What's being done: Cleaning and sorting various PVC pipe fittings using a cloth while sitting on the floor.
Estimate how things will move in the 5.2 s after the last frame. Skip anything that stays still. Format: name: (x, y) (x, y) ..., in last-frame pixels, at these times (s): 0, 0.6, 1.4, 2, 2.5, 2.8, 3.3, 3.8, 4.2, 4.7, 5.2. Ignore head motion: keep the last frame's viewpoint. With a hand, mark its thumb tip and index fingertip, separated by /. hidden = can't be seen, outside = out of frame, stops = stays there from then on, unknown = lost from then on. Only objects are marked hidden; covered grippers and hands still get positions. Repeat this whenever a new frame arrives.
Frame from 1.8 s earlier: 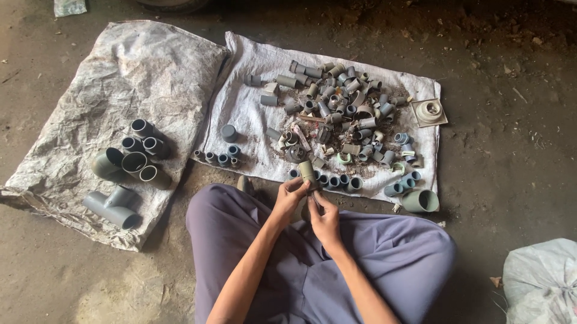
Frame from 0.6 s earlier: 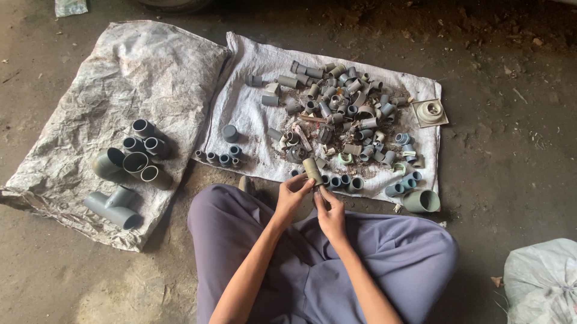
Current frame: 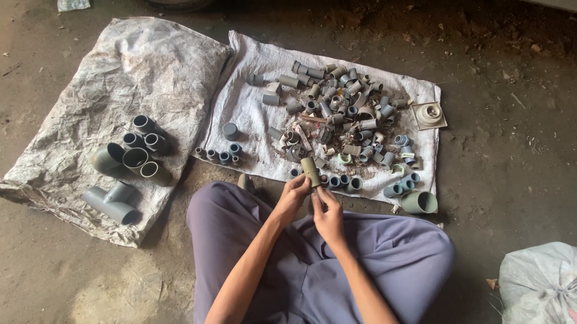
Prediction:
gray-brown cleaning cloth: (313, 203) (309, 221) (309, 219) (328, 190) (327, 190) (325, 193) (331, 190) (326, 201) (322, 202) (321, 201) (317, 201)
left hand: (312, 175)/(320, 170) (311, 180)/(320, 173) (307, 175)/(314, 167) (303, 171)/(313, 168) (319, 179)/(316, 179) (307, 174)/(309, 178) (316, 177)/(314, 180) (318, 181)/(314, 179) (318, 176)/(317, 173) stops
right hand: (315, 195)/(315, 186) (318, 197)/(312, 193) (315, 193)/(310, 189) (337, 181)/(338, 172) (324, 186)/(330, 180) (325, 185)/(331, 180) (327, 186)/(332, 177) (316, 192)/(318, 187) (319, 193)/(320, 187) (321, 190)/(328, 185) (316, 194)/(319, 191)

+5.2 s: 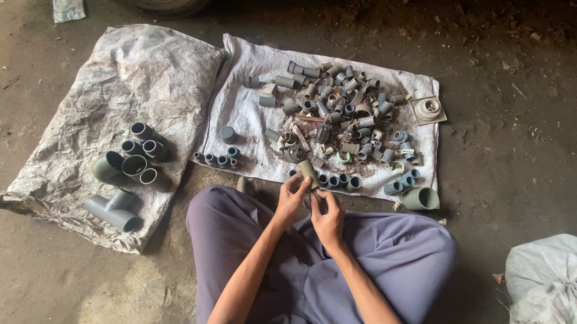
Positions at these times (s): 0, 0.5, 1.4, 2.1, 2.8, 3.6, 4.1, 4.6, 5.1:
gray-brown cleaning cloth: (315, 202) (309, 205) (306, 209) (307, 214) (306, 218) (309, 216) (308, 204) (306, 220) (307, 220)
right hand: (313, 195)/(317, 192) (311, 200)/(306, 194) (309, 198)/(305, 186) (310, 200)/(312, 190) (313, 195)/(312, 183) (315, 195)/(313, 183) (309, 198)/(310, 187) stops

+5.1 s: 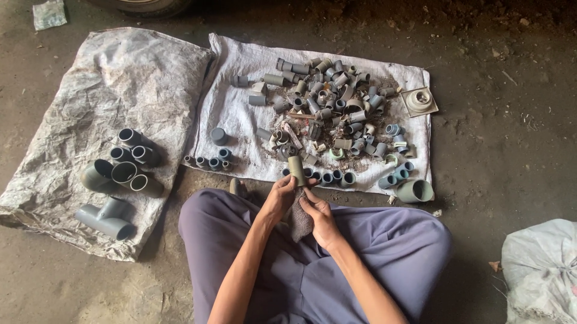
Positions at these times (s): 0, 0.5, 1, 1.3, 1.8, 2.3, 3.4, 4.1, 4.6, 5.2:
olive-green PVC coupling: (297, 170) (297, 171) (292, 169) (284, 167) (291, 168) (304, 171) (295, 167) (298, 170) stops
gray-brown cleaning cloth: (300, 219) (298, 222) (302, 220) (306, 214) (314, 193) (317, 193) (319, 191) (314, 193) (313, 193) (317, 195)
left hand: (297, 175)/(307, 171) (298, 177)/(308, 172) (293, 175)/(307, 171) (286, 171)/(296, 169) (293, 172)/(302, 173) (307, 181)/(304, 164) (293, 175)/(295, 161) (300, 181)/(294, 166) (298, 178)/(296, 167) (303, 181)/(301, 170)
right hand: (300, 199)/(299, 186) (299, 203)/(301, 191) (308, 198)/(302, 189) (307, 193)/(302, 186) (315, 185)/(315, 183) (310, 186)/(312, 183) (320, 180)/(324, 172) (307, 189)/(311, 183) (303, 190)/(310, 183) (311, 188)/(314, 187)

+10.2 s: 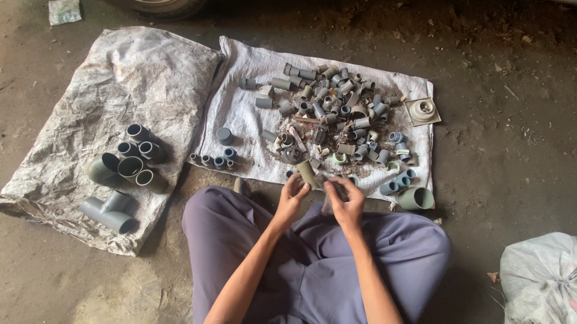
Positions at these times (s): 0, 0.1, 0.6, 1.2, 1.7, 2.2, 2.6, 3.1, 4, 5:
olive-green PVC coupling: (308, 175) (311, 178) (309, 167) (296, 169) (287, 170) (294, 174) (288, 172) (288, 172) (292, 172) (281, 169)
gray-brown cleaning cloth: (333, 194) (334, 191) (345, 187) (359, 187) (360, 190) (360, 192) (357, 195) (356, 193) stops
left hand: (313, 184)/(311, 173) (313, 185)/(310, 173) (313, 181)/(295, 162) (294, 177)/(291, 164) (284, 177)/(282, 166) (292, 184)/(292, 169) (290, 167)/(286, 158) (267, 170)/(270, 159) (290, 179)/(291, 169) (284, 189)/(282, 168)
right hand: (324, 184)/(327, 181) (325, 181)/(328, 180) (333, 178)/(338, 169) (356, 169)/(366, 159) (363, 166)/(371, 158) (364, 170)/(373, 161) (362, 169)/(371, 161) (360, 170)/(369, 161) (359, 169)/(368, 161) (366, 169)/(379, 160)

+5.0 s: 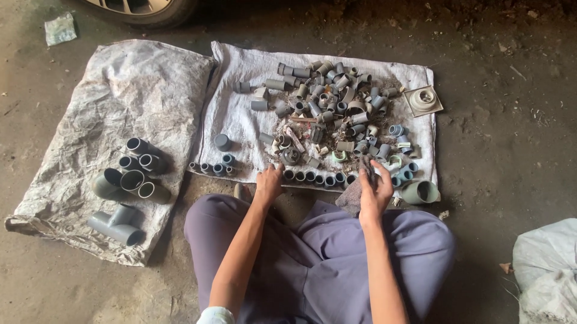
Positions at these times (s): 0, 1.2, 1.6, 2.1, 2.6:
gray-brown cleaning cloth: (355, 191) (315, 114) (312, 129) (320, 113) (328, 149)
short gray PVC fitting: (318, 91) (318, 91) (322, 88) (311, 104) (320, 148)
left hand: (285, 192)/(281, 171) (254, 131)/(250, 121) (268, 131)/(254, 126) (272, 138)/(259, 128) (310, 160)/(301, 131)
right hand: (361, 169)/(374, 159) (301, 88)/(297, 82) (296, 107)/(297, 102) (303, 103)/(304, 99) (315, 150)/(319, 146)

